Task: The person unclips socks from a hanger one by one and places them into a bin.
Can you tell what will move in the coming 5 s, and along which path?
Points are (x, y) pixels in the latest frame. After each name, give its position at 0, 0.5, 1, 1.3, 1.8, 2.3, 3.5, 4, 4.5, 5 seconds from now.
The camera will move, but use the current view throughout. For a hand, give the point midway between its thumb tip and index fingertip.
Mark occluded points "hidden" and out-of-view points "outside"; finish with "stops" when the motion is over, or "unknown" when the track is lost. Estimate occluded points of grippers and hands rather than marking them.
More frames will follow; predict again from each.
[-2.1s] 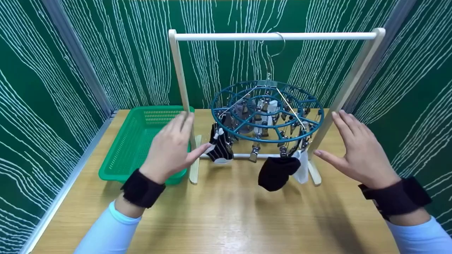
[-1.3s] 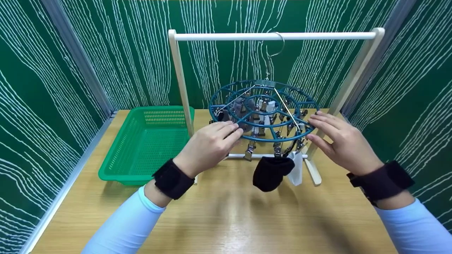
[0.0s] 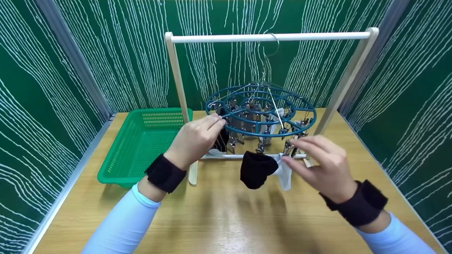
black sock: (256, 169) (256, 169) (256, 169) (256, 169) (256, 169) (256, 169) (250, 172) (243, 177) (228, 179) (206, 170)
left hand: (230, 122) (234, 123) (232, 122) (230, 122) (232, 148) (245, 163) (264, 169) (252, 169) (235, 169) (214, 161)
right hand: (295, 150) (273, 151) (264, 147) (262, 148) (262, 147) (263, 147) (267, 147) stops

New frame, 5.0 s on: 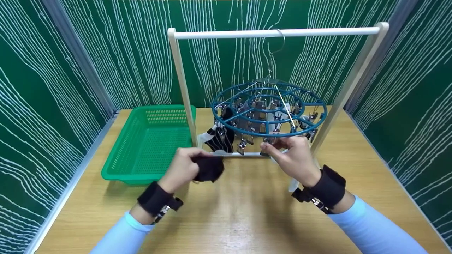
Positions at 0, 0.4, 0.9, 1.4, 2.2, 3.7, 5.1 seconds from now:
black sock: (208, 168) (183, 146) (165, 125) (165, 124) (170, 149) (175, 161) (175, 161)
left hand: (216, 159) (190, 138) (168, 116) (170, 113) (172, 136) (177, 122) (235, 116)

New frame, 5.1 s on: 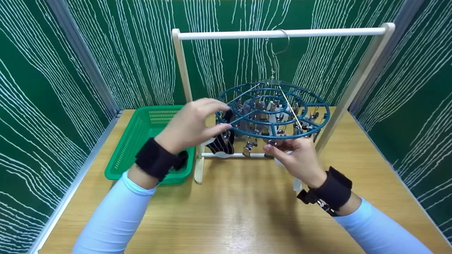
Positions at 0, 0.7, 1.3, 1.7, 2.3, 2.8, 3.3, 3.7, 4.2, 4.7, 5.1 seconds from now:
left hand: (239, 117) (260, 135) (256, 128) (253, 127) (251, 127) (242, 122) (233, 113) (229, 110) stops
right hand: (275, 146) (273, 146) (273, 148) (304, 138) (328, 114) (324, 119) (312, 126) (308, 129) (289, 149) (271, 150) (267, 147)

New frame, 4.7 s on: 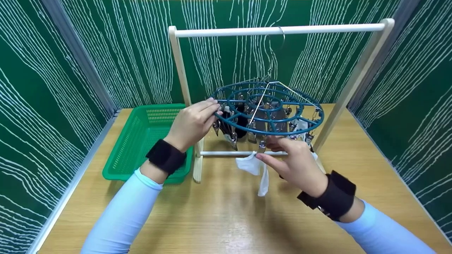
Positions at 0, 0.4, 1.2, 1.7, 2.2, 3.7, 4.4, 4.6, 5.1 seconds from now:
white sock: (254, 168) (254, 168) (254, 168) (254, 168) (259, 166) (246, 167) (218, 152) (202, 141) (175, 120)
left hand: (227, 108) (226, 108) (224, 127) (242, 150) (261, 165) (253, 161) (225, 147) (210, 137) (179, 115)

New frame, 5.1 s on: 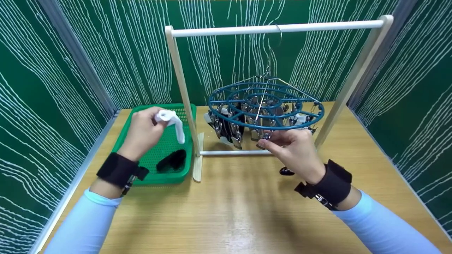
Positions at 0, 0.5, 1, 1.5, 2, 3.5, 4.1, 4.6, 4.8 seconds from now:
white sock: (173, 121) (170, 119) (173, 129) (175, 144) (176, 149) (166, 148) stops
left hand: (178, 115) (174, 113) (177, 123) (177, 140) (177, 156) (184, 94) (232, 112) (254, 123) (251, 122)

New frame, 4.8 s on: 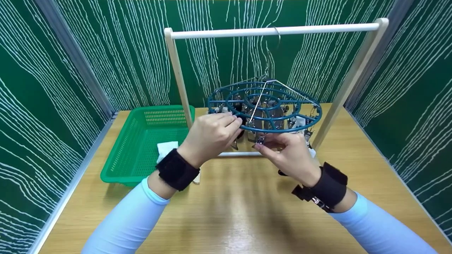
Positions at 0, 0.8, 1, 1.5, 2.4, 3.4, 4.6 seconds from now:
left hand: (250, 122) (240, 120) (238, 118) (233, 115) (260, 127) (243, 118) (238, 117)
right hand: (265, 142) (301, 127) (307, 123) (304, 123) (281, 130) (267, 142) (257, 141)

